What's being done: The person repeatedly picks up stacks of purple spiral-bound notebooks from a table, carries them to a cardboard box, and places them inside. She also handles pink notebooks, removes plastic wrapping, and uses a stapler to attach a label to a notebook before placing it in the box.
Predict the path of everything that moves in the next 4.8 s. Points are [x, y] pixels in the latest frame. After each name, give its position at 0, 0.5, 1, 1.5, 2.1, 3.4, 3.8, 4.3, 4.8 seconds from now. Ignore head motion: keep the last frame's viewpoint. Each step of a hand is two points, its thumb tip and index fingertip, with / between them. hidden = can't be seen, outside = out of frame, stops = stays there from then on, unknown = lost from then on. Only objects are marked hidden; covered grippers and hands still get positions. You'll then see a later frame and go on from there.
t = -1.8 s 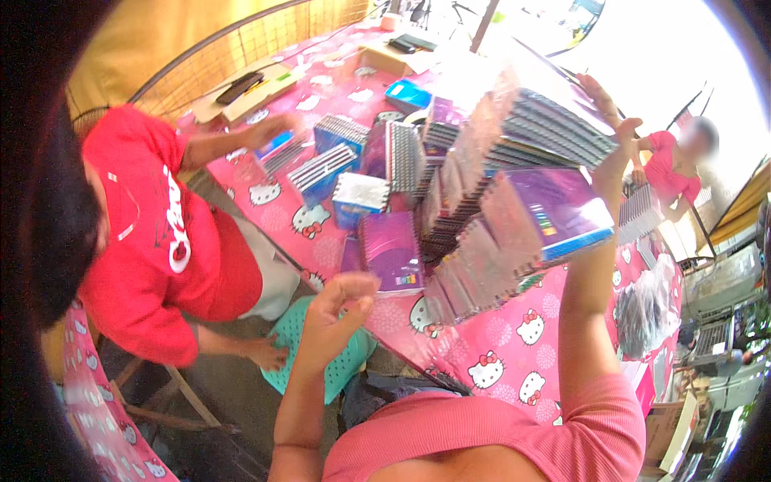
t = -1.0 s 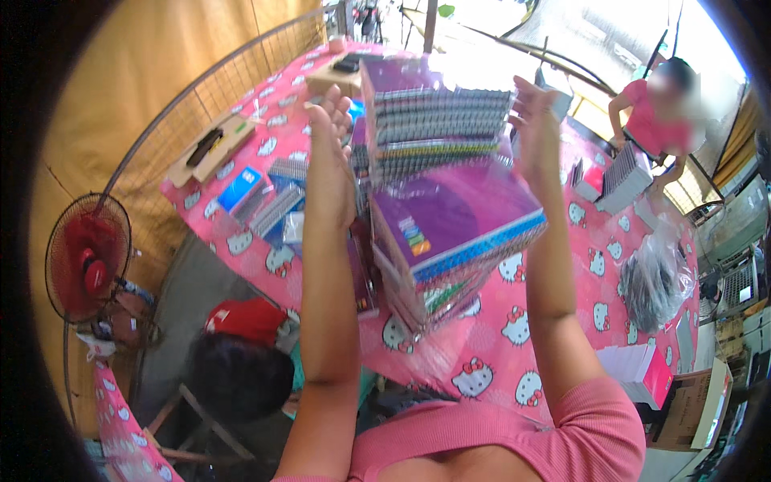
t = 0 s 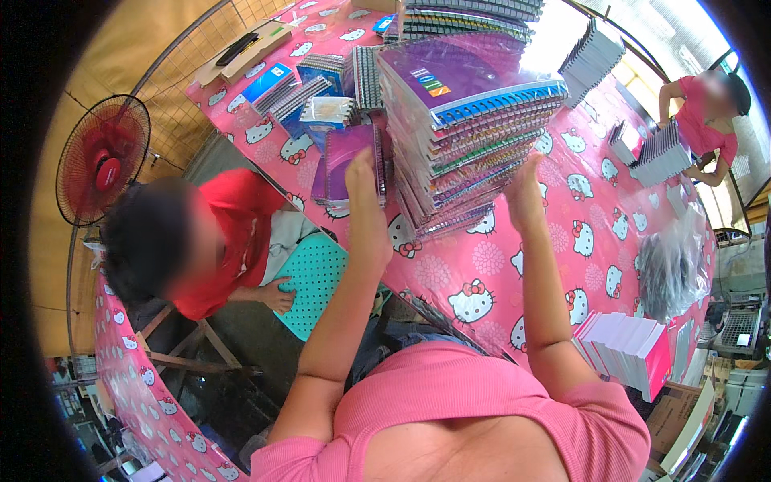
tall stack of purple spiral notebooks: [464, 133] [465, 132] [457, 136] [442, 146] [454, 250] [444, 405] outside outside outside
left hand: [349, 163]/[371, 153] [391, 191]/[393, 162] [385, 212]/[401, 210] [400, 191]/[425, 185] [380, 190]/[402, 189] [429, 269]/[450, 277] [496, 432]/[513, 436] outside outside
right hand: [544, 151]/[496, 146] [519, 186]/[492, 195] [491, 160]/[466, 166] [477, 165]/[448, 175] [508, 238]/[475, 239] [517, 422]/[499, 388] outside/[479, 461] outside outside

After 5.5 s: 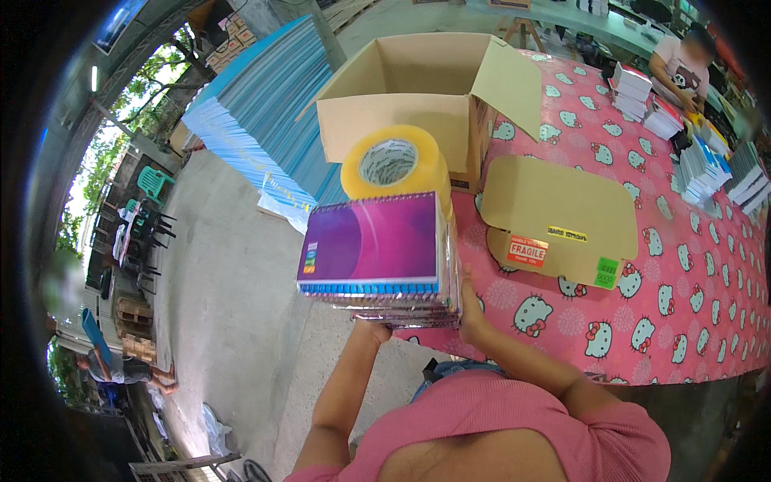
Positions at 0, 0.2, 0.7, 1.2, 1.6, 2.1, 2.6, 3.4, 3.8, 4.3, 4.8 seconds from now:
tall stack of purple spiral notebooks: [379, 259] [378, 257] [368, 269] [356, 264] [342, 258] [338, 254] [343, 250] [396, 276] stops
left hand: [380, 291]/[395, 281] [370, 267]/[386, 261] [345, 247]/[363, 240] [352, 266]/[374, 258] [320, 248]/[345, 241] [246, 228]/[296, 198] [280, 211]/[334, 179] [269, 450]/[234, 433] outside/[684, 479] unknown
right hand: [468, 267]/[437, 272] [465, 266]/[442, 265] [446, 302]/[454, 297] [427, 351]/[434, 298] [409, 360]/[415, 307] [409, 257]/[414, 215] [348, 306]/[375, 208] [459, 396]/[526, 316] outside unknown

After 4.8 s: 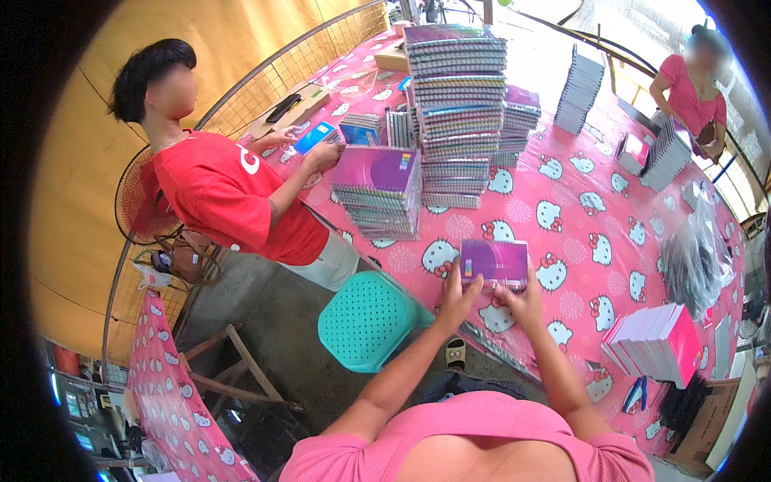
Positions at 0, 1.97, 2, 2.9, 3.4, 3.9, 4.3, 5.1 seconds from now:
small wrapped pack of purple notebooks: [494, 264] [354, 167] [358, 166] [518, 406] outside hidden hidden hidden
medium stack of purple spiral notebooks: [379, 193] [370, 207] [373, 206] [484, 399] outside outside hidden hidden
left hand: [475, 280]/[464, 259] [372, 196]/[390, 200] [374, 196]/[392, 200] [472, 341]/[485, 343] outside outside unknown
right hand: [493, 293]/[522, 257] [427, 181]/[404, 190] [426, 181]/[406, 191] [550, 404]/[511, 374] outside outside unknown

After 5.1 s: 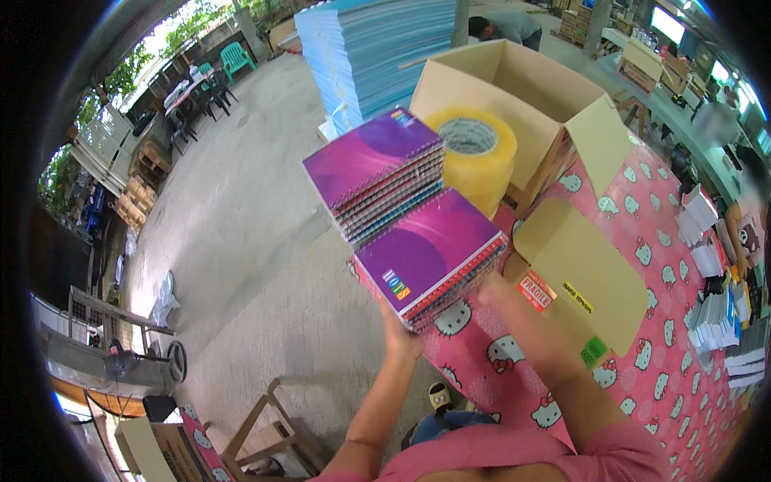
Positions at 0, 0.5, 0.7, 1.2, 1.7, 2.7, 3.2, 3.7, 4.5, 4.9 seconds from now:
medium stack of purple spiral notebooks: [443, 287] [424, 284] stops
left hand: [382, 293]/[407, 283] [299, 253]/[300, 245] [294, 237]/[287, 222] [271, 481]/[257, 461] outside unknown
right hand: [465, 247]/[447, 254] [505, 360]/[515, 336] [528, 390]/[546, 367] [519, 366]/[539, 342] [414, 433]/[410, 419] unknown

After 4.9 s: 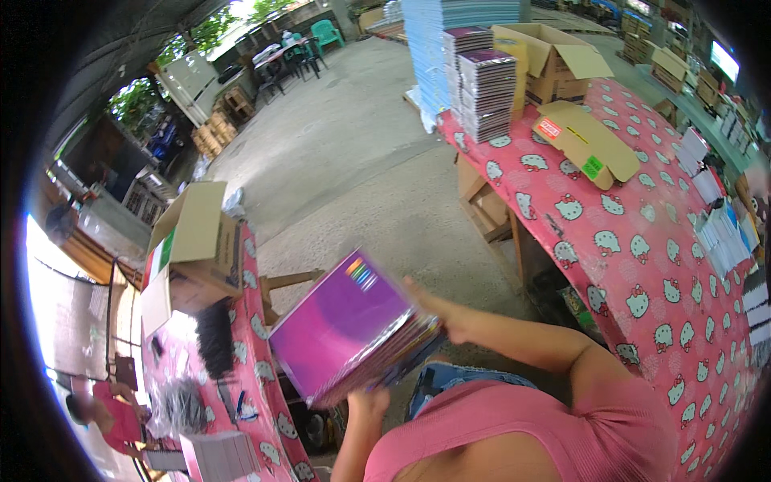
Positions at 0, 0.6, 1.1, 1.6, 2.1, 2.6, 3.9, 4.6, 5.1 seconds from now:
stack of wrapped purple spiral notebooks: [355, 331] [530, 117] [518, 111] [506, 114] [506, 109] [506, 111] hidden hidden hidden
left hand: [376, 365]/[370, 346] [478, 135]/[498, 145] [481, 137]/[498, 144] [452, 131]/[461, 143] [471, 132]/[484, 134] [465, 143]/[466, 141] [394, 454]/[401, 451] outside unknown
right hand: [408, 277]/[386, 306] [536, 129]/[527, 127] [528, 123]/[519, 126] [538, 144]/[529, 144] [507, 179]/[530, 155] [506, 175]/[527, 153] [333, 452]/[317, 458] outside outside

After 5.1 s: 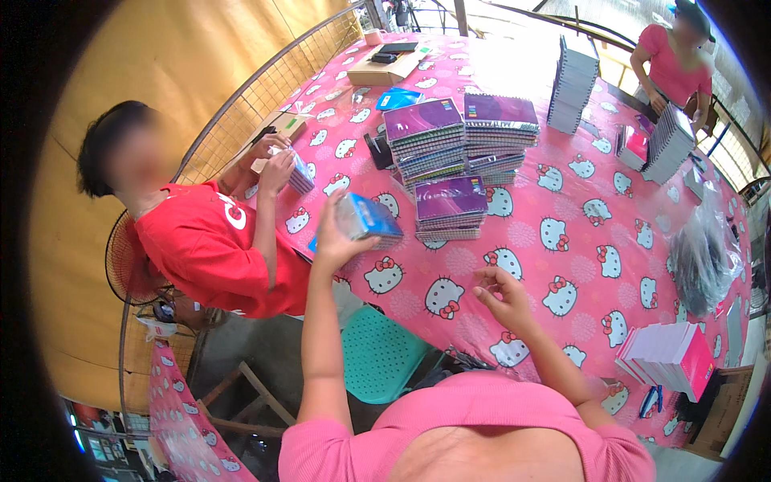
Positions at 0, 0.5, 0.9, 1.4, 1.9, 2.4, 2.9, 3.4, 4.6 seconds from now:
wrapped notebook pack with blue back: [367, 221] [452, 208] [437, 154] [434, 159] [434, 159] [434, 159] [434, 159] [434, 159] [449, 207]
wrapped notebook pack with blue back: [337, 236] [337, 236] [337, 236] [343, 229] [401, 286] [454, 174] [458, 175] [458, 175] [456, 195]
wrapped pack of purple notebooks: [500, 117] [500, 117] [500, 117] [500, 117] [500, 117] [500, 117] [498, 115] [506, 90] [457, 153]
left hand: [375, 240]/[341, 187] [433, 253]/[389, 173] [412, 173]/[400, 155] [370, 240]/[331, 202] [396, 318]/[402, 273] [413, 181]/[399, 148] [407, 162]/[412, 163] [404, 161]/[401, 166] [412, 169]/[443, 180]
right hand: [474, 293]/[477, 272] [479, 221]/[481, 196] [481, 179]/[475, 133] [495, 221]/[510, 177] [454, 307]/[455, 254] [487, 154]/[495, 133] [510, 153]/[511, 97] [507, 131]/[530, 87] [489, 187]/[473, 190]

